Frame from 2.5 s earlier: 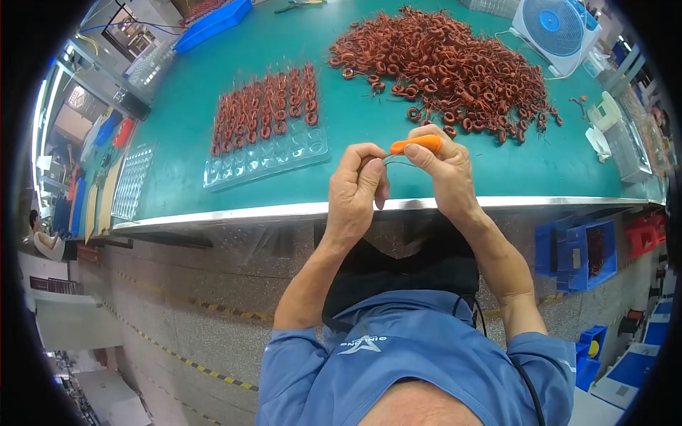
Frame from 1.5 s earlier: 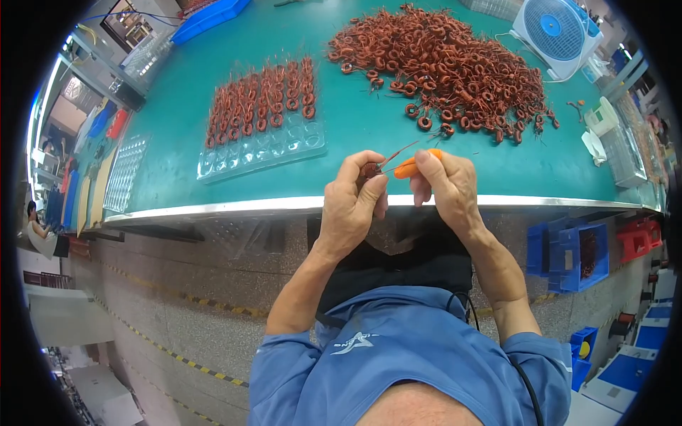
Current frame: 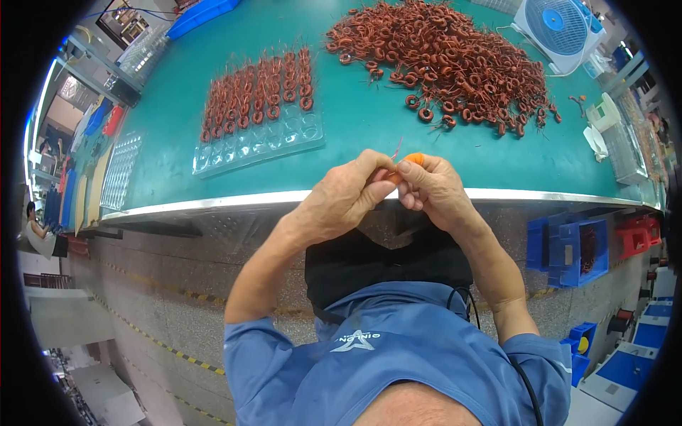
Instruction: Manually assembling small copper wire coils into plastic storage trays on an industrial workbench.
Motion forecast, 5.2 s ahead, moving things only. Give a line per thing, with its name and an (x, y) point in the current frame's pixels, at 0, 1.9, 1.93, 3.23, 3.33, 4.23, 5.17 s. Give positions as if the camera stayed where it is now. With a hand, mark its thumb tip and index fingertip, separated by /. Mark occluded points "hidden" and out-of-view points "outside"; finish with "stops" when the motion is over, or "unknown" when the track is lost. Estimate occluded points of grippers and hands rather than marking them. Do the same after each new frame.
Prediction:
copper wire ring coil: (388, 173) (328, 142) (323, 136) (290, 107) stops
left hand: (392, 186)/(389, 171) (329, 146)/(325, 133) (320, 146)/(313, 135) (345, 151)/(342, 144) (352, 151)/(350, 148) (386, 144)/(391, 128) (365, 169)/(375, 165)
right hand: (406, 157)/(395, 174) (334, 122)/(331, 115) (326, 115)/(323, 109) (342, 180)/(325, 120) (350, 178)/(334, 123) (398, 186)/(392, 164) (370, 207)/(349, 156)

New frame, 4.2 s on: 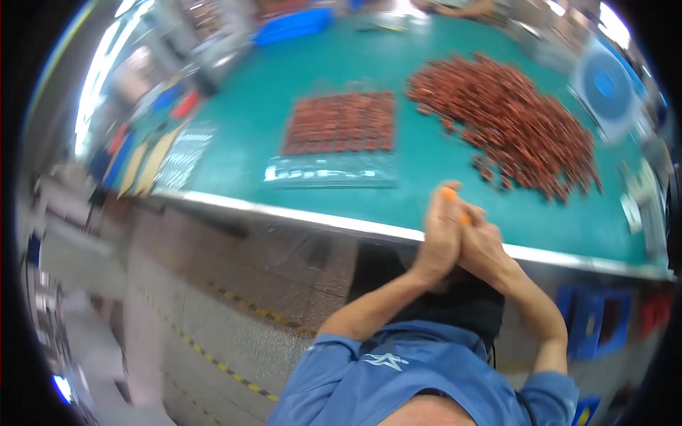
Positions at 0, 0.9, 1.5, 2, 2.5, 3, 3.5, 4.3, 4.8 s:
copper wire ring coil: (506, 183) (506, 183) (506, 183) (506, 183) (499, 188) (478, 208) (463, 220) (456, 225) (451, 226)
left hand: (455, 198)/(459, 184) (432, 216)/(440, 214) (435, 218)/(438, 212) (455, 230)/(463, 215) (445, 242)/(454, 233) (477, 224)/(473, 194) (468, 228)/(470, 212) (462, 229)/(462, 207) (455, 227)/(457, 220)
right hand: (453, 236)/(452, 216) (429, 249)/(421, 202) (434, 253)/(428, 195) (462, 239)/(450, 215) (509, 191)/(505, 186) (484, 199)/(476, 205) (482, 203)/(478, 197) (478, 210)/(483, 208) (473, 217)/(478, 212)

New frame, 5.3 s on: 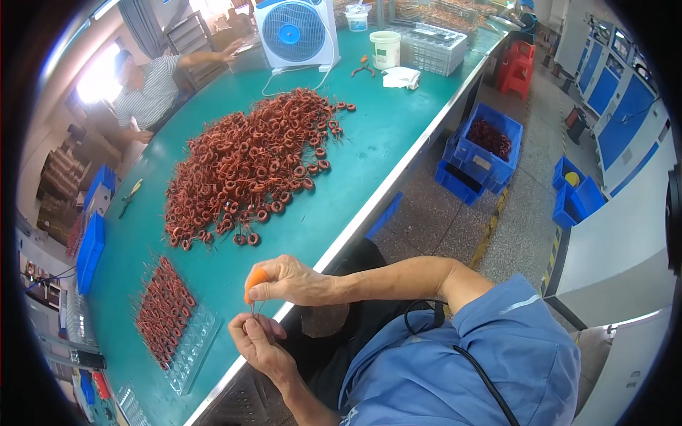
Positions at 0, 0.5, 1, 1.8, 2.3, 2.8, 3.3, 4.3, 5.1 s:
copper wire ring coil: (256, 323) (245, 319) (246, 320) (260, 326) (256, 323) (266, 323) (262, 326) (249, 320) (233, 328)
left hand: (246, 319)/(253, 316) (255, 312)/(246, 299) (260, 311)/(251, 303) (269, 318)/(271, 306) (259, 316)/(264, 307) (269, 320)/(270, 310) (263, 320)/(261, 312) (264, 316)/(248, 306) (234, 323)/(234, 318)
right hand: (252, 298)/(255, 300) (251, 278)/(245, 275) (256, 296)/(266, 300) (258, 297)/(256, 300) (265, 273)/(259, 275) (262, 291)/(267, 299) (264, 294)/(273, 302) (257, 293)/(264, 289) (256, 219)/(248, 219)

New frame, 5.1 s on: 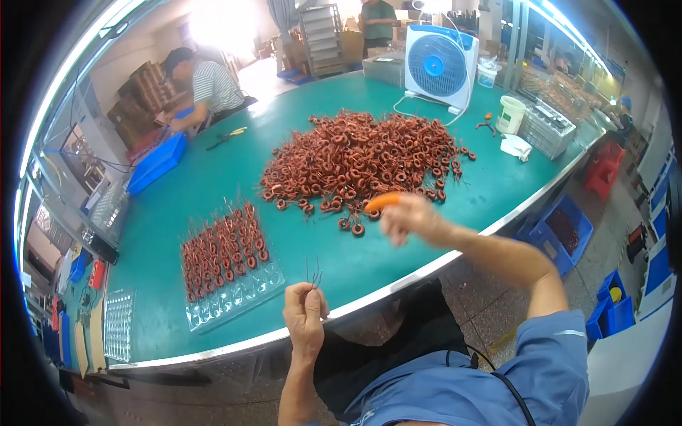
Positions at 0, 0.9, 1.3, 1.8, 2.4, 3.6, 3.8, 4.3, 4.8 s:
copper wire ring coil: (313, 295) (308, 289) (312, 291) (285, 308) (243, 275) (250, 284) (249, 276) (258, 274) (270, 266)
left hand: (312, 291)/(312, 287) (313, 282)/(313, 282) (314, 287)/(317, 284) (285, 303)/(283, 296) (255, 272)/(251, 269) (254, 282)/(253, 281) (252, 272)/(251, 271) (261, 271)/(262, 271) (262, 257)/(259, 256)
right hand: (386, 211)/(371, 208) (430, 96)/(433, 90) (432, 76)/(432, 81) (337, 185)/(326, 178) (373, 249)/(353, 238) (363, 181)/(361, 176) (398, 101)/(391, 95) (367, 227)/(355, 219) (365, 214)/(350, 208)

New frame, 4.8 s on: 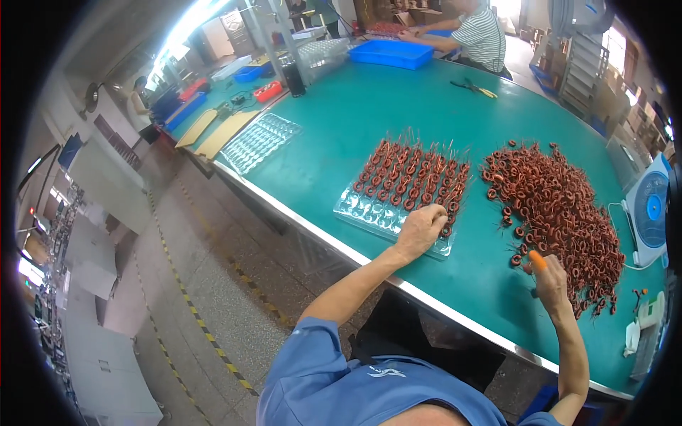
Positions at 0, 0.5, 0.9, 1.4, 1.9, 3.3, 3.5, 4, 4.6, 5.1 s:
copper wire ring coil: (530, 268) (508, 253) (485, 265) (489, 259) (489, 276) (499, 286) (501, 297) (496, 310) (495, 299) (497, 299)
left hand: (446, 218)/(444, 214) (505, 247)/(505, 248) (484, 273)/(486, 263) (487, 267)/(491, 247) (500, 271)/(497, 272) (507, 290)/(511, 291) (509, 300)/(512, 301) (505, 315)/(510, 308) (500, 299)/(503, 275) (493, 305)/(493, 293)
right hand: (534, 270)/(533, 256) (507, 248)/(515, 226) (497, 256)/(489, 256) (500, 260)/(506, 256) (512, 266)/(512, 263) (532, 283)/(533, 263) (531, 288)/(523, 290) (524, 302)/(522, 305) (508, 302)/(503, 300) (511, 296)/(498, 305)

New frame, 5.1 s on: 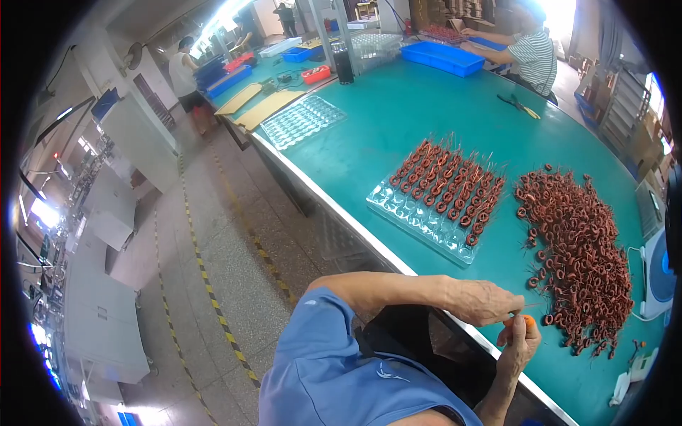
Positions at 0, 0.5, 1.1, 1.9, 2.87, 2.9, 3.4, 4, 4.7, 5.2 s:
copper wire ring coil: (510, 315) (496, 318) (521, 278) (433, 223) (456, 222) (452, 218) (460, 234) (468, 233) (479, 233) (479, 233)
copper wire ring coil: hidden hidden hidden hidden hidden hidden hidden (539, 324) (475, 298) (482, 300)
left hand: (505, 320)/(508, 309) (492, 334)/(499, 320) (507, 294)/(515, 286) (438, 229)/(439, 226) (459, 216)/(455, 217) (456, 214)/(453, 214) (466, 229)/(462, 228) (486, 252)/(487, 247) (479, 283)/(490, 287) (482, 280)/(489, 292)
right hand: (523, 316)/(509, 322) (517, 320)/(504, 329) (522, 289)/(521, 282) (543, 314)/(549, 305) (538, 314)/(550, 301) (538, 312)/(550, 298) (544, 316)/(554, 304) (532, 318)/(547, 306) (481, 310)/(499, 285) (484, 307)/(499, 290)

